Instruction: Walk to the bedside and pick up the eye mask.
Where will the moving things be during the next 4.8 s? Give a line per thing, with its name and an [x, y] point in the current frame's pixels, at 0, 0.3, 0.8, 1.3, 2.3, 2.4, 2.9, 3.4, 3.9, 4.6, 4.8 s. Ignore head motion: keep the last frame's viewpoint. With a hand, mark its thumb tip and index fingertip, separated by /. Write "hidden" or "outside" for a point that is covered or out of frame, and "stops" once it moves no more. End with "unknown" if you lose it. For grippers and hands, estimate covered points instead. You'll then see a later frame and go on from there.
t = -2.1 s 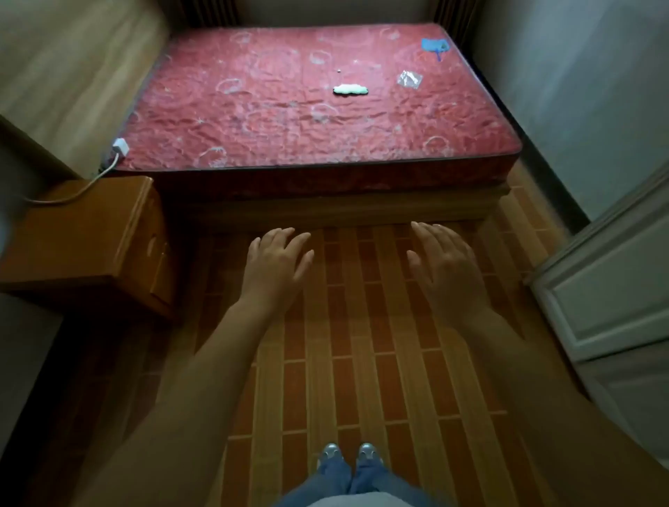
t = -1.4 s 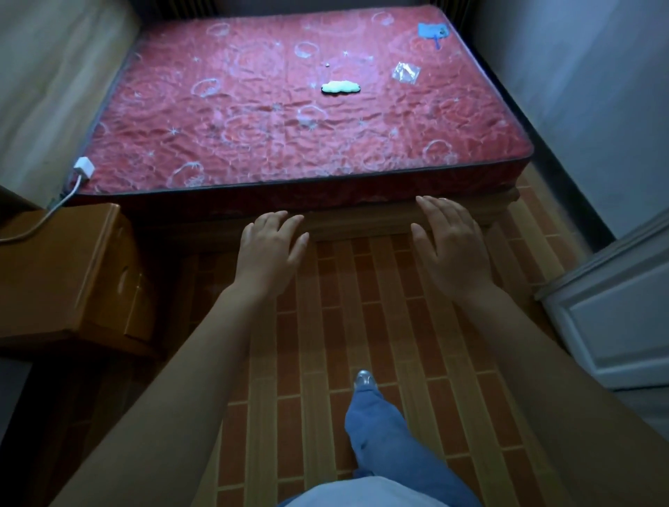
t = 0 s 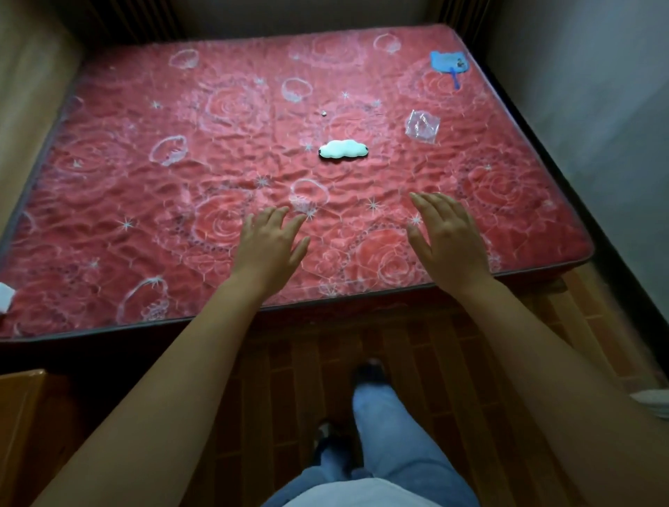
pale green cloud-shaped eye mask: [344, 149] [344, 149] [344, 149] [344, 149] [344, 149] [344, 149] [344, 149] [344, 149] [342, 151] [357, 148] [364, 141]
left hand: [306, 237]/[300, 211] [321, 184]/[312, 165] [343, 125]/[333, 110] [344, 110]/[336, 93] [327, 170]/[325, 158] [327, 172]/[323, 162] [333, 188]/[317, 171] [333, 192]/[317, 175] [333, 193]/[317, 175] [331, 187]/[318, 173] [329, 174]/[316, 167]
right hand: [410, 224]/[415, 196] [405, 167]/[409, 144] [411, 114]/[411, 96] [405, 105]/[404, 89] [368, 161]/[369, 151] [367, 162]/[368, 151] [363, 161]/[366, 156] [361, 155]/[367, 155] [359, 159]/[361, 156] [371, 155]/[370, 149] [376, 147]/[375, 141]

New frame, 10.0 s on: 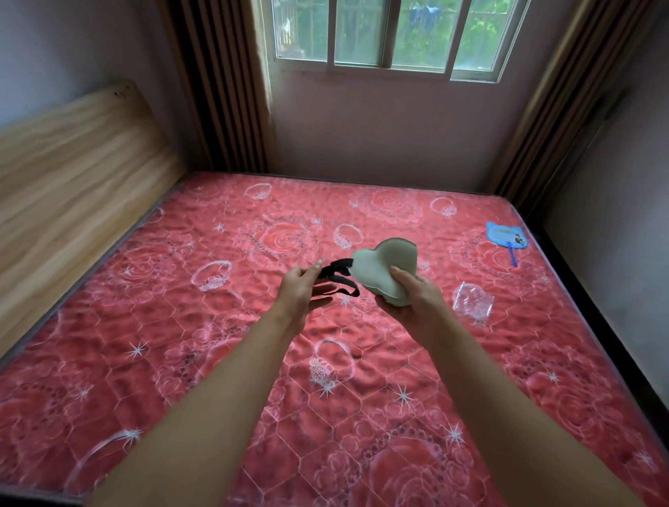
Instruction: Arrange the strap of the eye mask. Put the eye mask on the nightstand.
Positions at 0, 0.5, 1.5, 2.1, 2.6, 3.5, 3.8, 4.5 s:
pale green cloud-shaped eye mask: [385, 270] [328, 264] [195, 385] outside outside outside outside outside
left hand: [321, 261]/[324, 273] [301, 239]/[324, 254] [166, 390]/[168, 377] outside outside outside outside outside
right hand: [389, 269]/[384, 269] [342, 265]/[335, 265] [221, 373]/[220, 374] outside outside outside outside outside

